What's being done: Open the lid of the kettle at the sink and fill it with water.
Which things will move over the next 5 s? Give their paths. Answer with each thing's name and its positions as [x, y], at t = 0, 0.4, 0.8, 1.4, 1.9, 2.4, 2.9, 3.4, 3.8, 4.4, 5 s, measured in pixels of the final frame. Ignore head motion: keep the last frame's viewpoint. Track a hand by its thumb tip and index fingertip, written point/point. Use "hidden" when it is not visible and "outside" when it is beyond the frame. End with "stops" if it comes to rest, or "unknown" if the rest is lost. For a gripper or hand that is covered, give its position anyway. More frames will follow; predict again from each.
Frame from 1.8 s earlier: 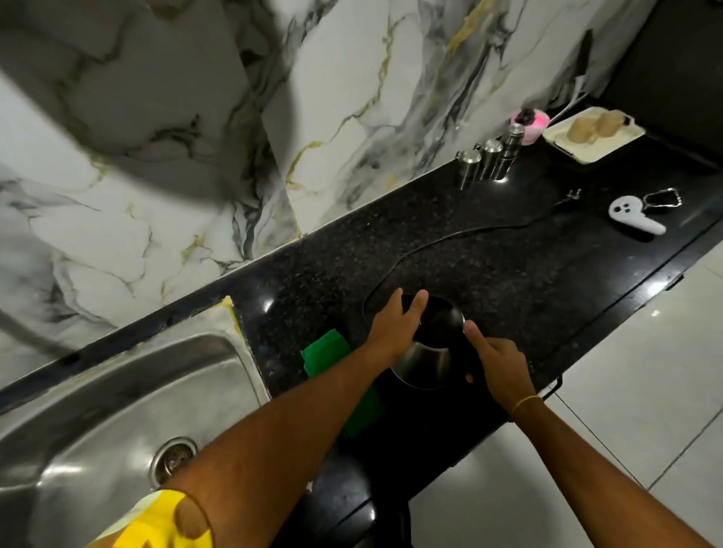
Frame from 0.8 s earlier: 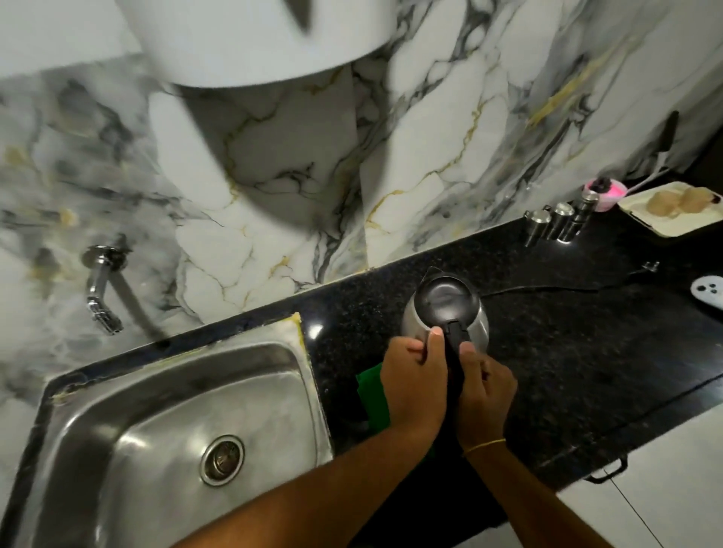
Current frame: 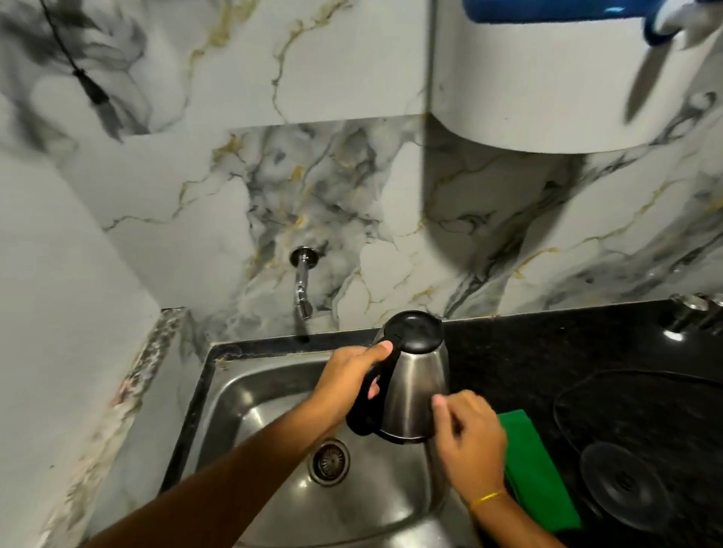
steel electric kettle with black lid and handle: [409, 379] [337, 395] [305, 390] [303, 385] [304, 387] [293, 391] [302, 373] [313, 376] [312, 374] [307, 361] [308, 358]
left hand: [391, 343]/[376, 375] [304, 357]/[297, 382] [281, 334]/[270, 391] [294, 332]/[272, 391] [288, 341]/[271, 385] [253, 346]/[257, 373] [266, 346]/[268, 361] [272, 346]/[281, 357] [272, 343]/[284, 357] [274, 336]/[280, 349] [272, 332]/[280, 340]
right hand: [440, 399]/[445, 425] [375, 384]/[342, 396] [347, 383]/[329, 389] [342, 390]/[328, 395] [342, 382]/[327, 384] [324, 356]/[316, 358] [305, 306]/[294, 306] [309, 312]/[296, 304] [304, 307]/[291, 307] [308, 317]/[303, 304] [325, 312]/[325, 307]

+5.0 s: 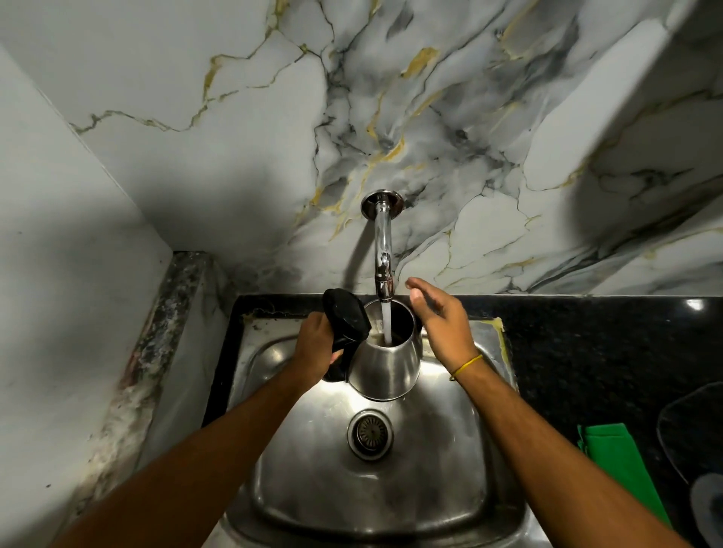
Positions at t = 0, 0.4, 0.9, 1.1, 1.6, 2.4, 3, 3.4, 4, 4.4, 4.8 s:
right hand: [411, 292]/[406, 281] [437, 332]/[417, 326] [428, 333]/[404, 334] [427, 332]/[402, 332] [424, 333]/[398, 336] [427, 336]/[401, 337] stops

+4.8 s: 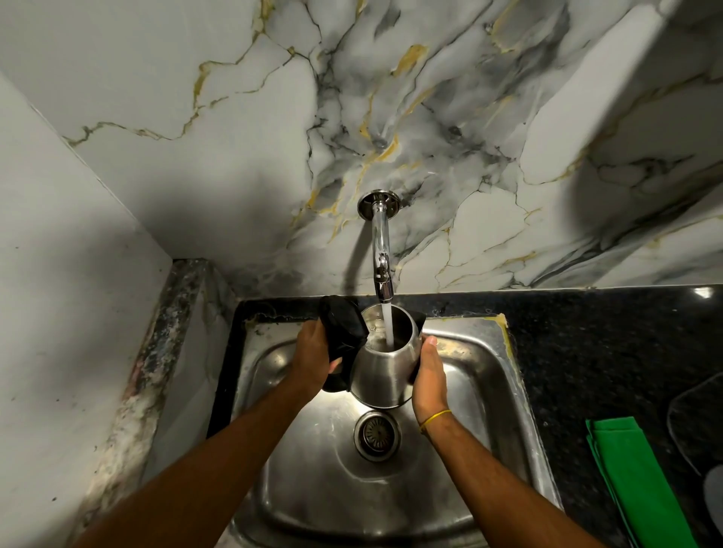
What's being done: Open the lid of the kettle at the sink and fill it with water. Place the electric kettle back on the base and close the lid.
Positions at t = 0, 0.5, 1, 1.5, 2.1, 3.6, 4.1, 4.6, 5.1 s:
steel electric kettle with black lid and handle: [383, 358] [384, 357] [385, 360] [383, 360] [384, 360] [385, 357] [388, 366] [416, 395] [461, 440]
left hand: [323, 313]/[339, 330] [327, 313]/[339, 328] [325, 312]/[340, 337] [322, 314]/[341, 335] [324, 309]/[343, 333] [327, 310]/[343, 328] [325, 322]/[342, 345] [361, 342]/[369, 374] [445, 400]/[407, 426]
right hand: [428, 338]/[405, 336] [424, 333]/[404, 330] [414, 296]/[413, 280] [383, 291]/[384, 290] [381, 290]/[382, 293] [388, 291]/[367, 284] [436, 312]/[425, 312] [461, 373]/[432, 380] [516, 409]/[480, 406]

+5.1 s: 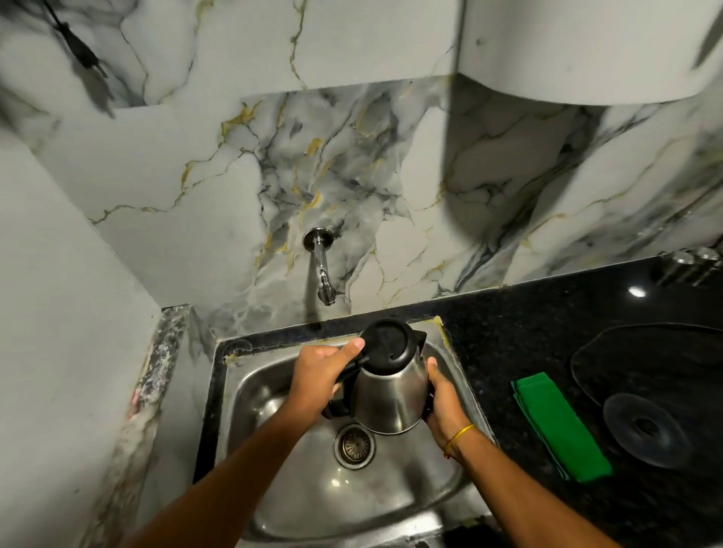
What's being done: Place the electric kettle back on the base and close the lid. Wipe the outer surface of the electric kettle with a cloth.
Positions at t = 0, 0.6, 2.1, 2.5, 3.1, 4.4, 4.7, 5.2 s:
steel electric kettle with black lid and handle: [387, 379] [556, 386] [635, 378] [618, 372] [622, 373] [599, 352] [619, 335] [622, 332]
folded green cloth: [559, 427] [559, 427] [559, 427] [579, 457] [551, 316] [653, 342] [608, 358] [580, 400]
left hand: [361, 339]/[345, 370] [564, 349]/[509, 376] [591, 344]/[586, 376] [575, 339]/[562, 371] [599, 333]/[543, 375] [562, 323]/[548, 342] [577, 311]/[580, 332] [567, 308]/[583, 319]
right hand: [428, 357]/[403, 361] [584, 362]/[546, 359] [607, 429]/[598, 426] [585, 423]/[580, 424] [600, 338]/[577, 321] [641, 391]/[666, 349] [620, 415]/[620, 370] [622, 436]/[598, 418]

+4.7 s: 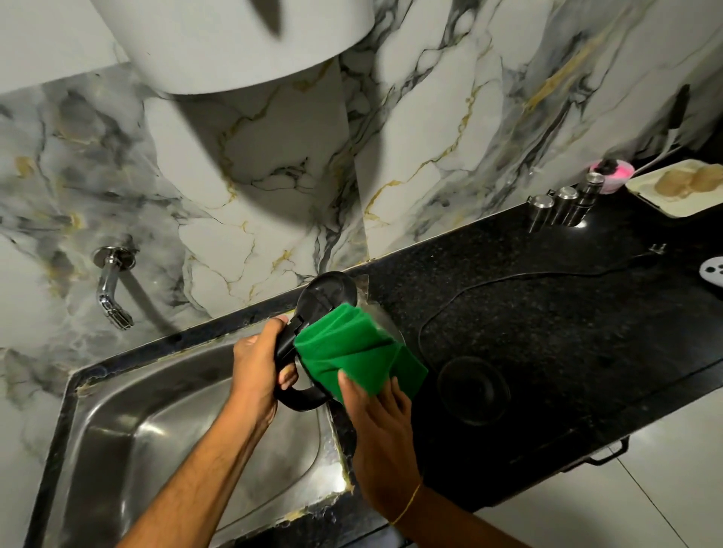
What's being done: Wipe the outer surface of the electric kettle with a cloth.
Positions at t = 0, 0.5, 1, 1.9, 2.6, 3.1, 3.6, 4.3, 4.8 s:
steel electric kettle with black lid and handle: [341, 333] [345, 330] [338, 320] [345, 330] [379, 375] [400, 388] [402, 391] [381, 375] [383, 368]
folded green cloth: [357, 351] [355, 391] [346, 367] [369, 316] [368, 305] [341, 337] hidden hidden hidden
left hand: [288, 318]/[299, 338] [284, 315]/[296, 325] [281, 305]/[292, 325] [288, 303]/[296, 320] [324, 338]/[316, 376] [343, 354]/[336, 391] [340, 366]/[338, 406] [321, 355]/[325, 392] [327, 351]/[326, 393]
right hand: [357, 412]/[341, 370] [382, 424]/[357, 412] [376, 390]/[357, 385] [389, 359]/[367, 335] [402, 329]/[380, 315] [372, 326]/[343, 329] [394, 353]/[392, 361] unknown

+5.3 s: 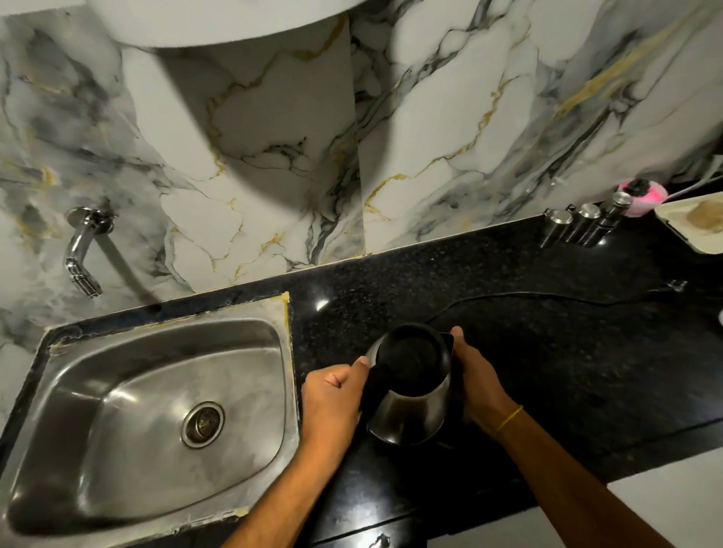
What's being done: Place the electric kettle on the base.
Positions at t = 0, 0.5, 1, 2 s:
steel electric kettle with black lid and handle: [409, 383] [461, 389] [457, 388] [461, 395]
left hand: [365, 360]/[344, 403] [427, 364]/[410, 395] [425, 359]/[407, 389] [431, 367]/[405, 394]
right hand: [452, 329]/[420, 346] [513, 343]/[469, 354] [508, 355]/[472, 357] [517, 373]/[478, 367]

